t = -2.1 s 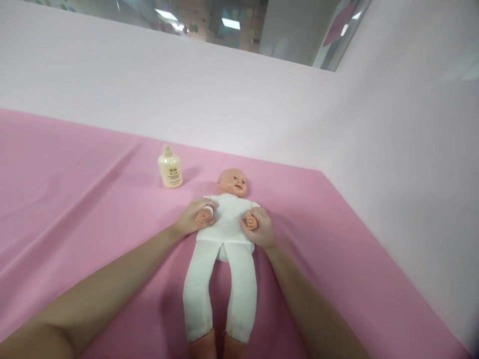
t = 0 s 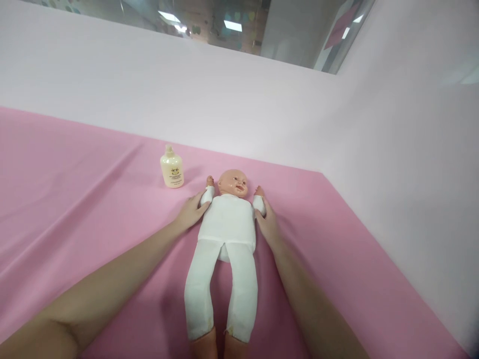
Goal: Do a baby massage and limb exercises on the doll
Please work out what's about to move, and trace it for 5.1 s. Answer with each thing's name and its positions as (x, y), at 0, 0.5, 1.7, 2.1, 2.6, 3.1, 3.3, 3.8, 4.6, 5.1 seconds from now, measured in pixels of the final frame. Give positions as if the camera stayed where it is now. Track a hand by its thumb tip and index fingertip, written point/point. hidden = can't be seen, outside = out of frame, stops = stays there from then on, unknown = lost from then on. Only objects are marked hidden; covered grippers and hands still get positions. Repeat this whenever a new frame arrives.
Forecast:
left hand: (209, 201)/(208, 189) (214, 211)/(210, 201) (206, 195)/(210, 182) (210, 198)/(206, 178) (221, 207)/(229, 199) (206, 198)/(213, 183) (205, 198)/(212, 187) (204, 186)/(198, 167) (212, 195)/(207, 175) (207, 198)/(209, 186)

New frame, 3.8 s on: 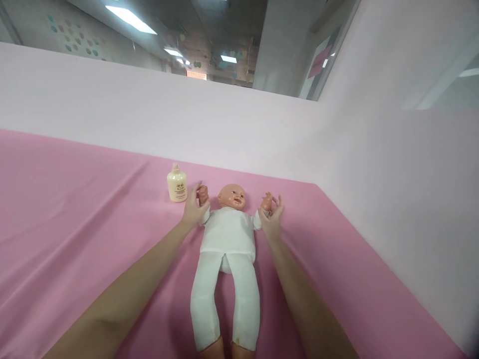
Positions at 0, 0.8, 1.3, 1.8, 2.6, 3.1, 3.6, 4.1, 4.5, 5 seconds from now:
left hand: (208, 198)/(202, 182) (215, 206)/(210, 189) (209, 209)/(211, 198) (209, 204)/(202, 184) (223, 210)/(229, 200) (212, 207)/(216, 191) (210, 209)/(213, 193) (220, 206)/(216, 194) (227, 221)/(229, 217) (225, 215)/(227, 205)
right hand: (259, 206)/(278, 194) (253, 214)/(257, 198) (258, 211)/(255, 210) (257, 209)/(268, 198) (248, 216)/(248, 199) (253, 215)/(252, 200) (253, 216)/(253, 203) (254, 213)/(268, 196) (244, 222)/(240, 212) (243, 221)/(241, 207)

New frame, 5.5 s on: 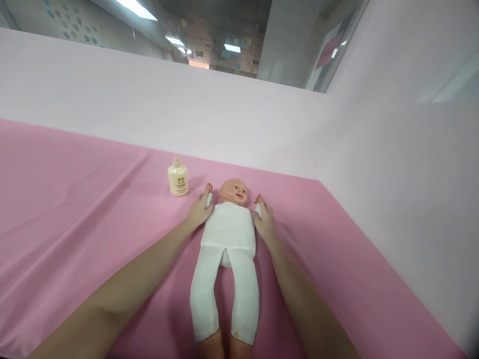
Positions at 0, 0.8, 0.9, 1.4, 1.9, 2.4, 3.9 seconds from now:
left hand: (213, 202)/(208, 185) (213, 200)/(205, 183) (213, 198)/(204, 181) (224, 218)/(226, 215) (224, 215)/(226, 206) (213, 201)/(212, 185) (230, 220)/(229, 218)
right hand: (257, 211)/(258, 195) (256, 210)/(262, 196) (256, 209)/(268, 194) (246, 216)/(242, 211) (242, 218)/(241, 207) (254, 211)/(260, 194) (236, 223)/(233, 219)

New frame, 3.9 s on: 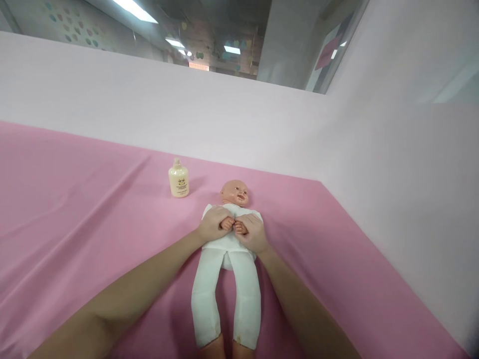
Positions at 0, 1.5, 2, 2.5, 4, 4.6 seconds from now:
left hand: (231, 222)/(230, 220) (183, 188)/(184, 192) (183, 187)/(189, 192) (202, 199)/(199, 196) (198, 192)/(196, 197) (223, 230)/(227, 218)
right hand: (237, 225)/(234, 221) (283, 229)/(291, 223) (255, 303)/(246, 302) (265, 320)/(236, 307) (277, 334)/(243, 327) (254, 235)/(237, 246)

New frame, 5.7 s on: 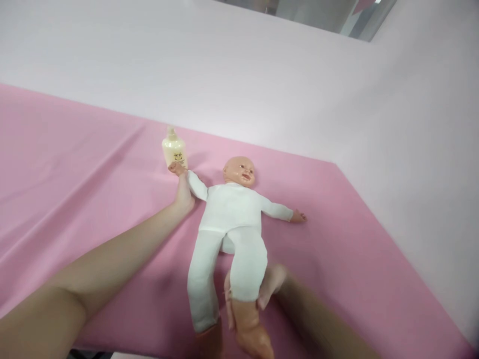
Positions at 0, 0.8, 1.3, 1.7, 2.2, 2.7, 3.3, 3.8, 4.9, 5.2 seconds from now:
left hand: (188, 165)/(192, 176) (221, 206)/(224, 196) (193, 168)/(197, 174) (190, 167)/(195, 173) (189, 167)/(195, 173) (190, 166)/(195, 174) (218, 188)/(214, 185) (224, 205)/(225, 196) (207, 175)/(207, 178) (206, 173)/(205, 179)
right hand: (262, 294)/(229, 290) (257, 232)/(237, 237) (261, 295)/(226, 292) (265, 325)/(231, 326) (266, 316)/(233, 323) (267, 341)/(226, 327) (270, 285)/(236, 275) (265, 228)/(243, 240) (266, 301)/(232, 318) (269, 311)/(244, 319)

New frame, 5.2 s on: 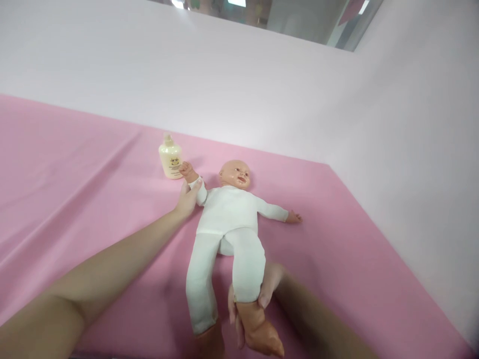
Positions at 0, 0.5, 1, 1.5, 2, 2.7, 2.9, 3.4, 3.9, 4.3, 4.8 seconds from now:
left hand: (202, 177)/(202, 183) (222, 210)/(221, 201) (217, 196)/(213, 193) (198, 175)/(198, 178) (206, 182)/(204, 183) (221, 207)/(217, 200) (215, 193)/(212, 190) (206, 182)/(204, 182) (221, 213)/(222, 202) stops
right hand: (266, 310)/(242, 319) (260, 239)/(240, 256) (262, 237)/(241, 255) (252, 313)/(225, 301) (262, 273)/(234, 285) (252, 235)/(235, 251) (257, 247)/(236, 263) (256, 289)/(231, 298) (255, 237)/(237, 254) (256, 229)/(237, 245) (255, 231)/(237, 249)

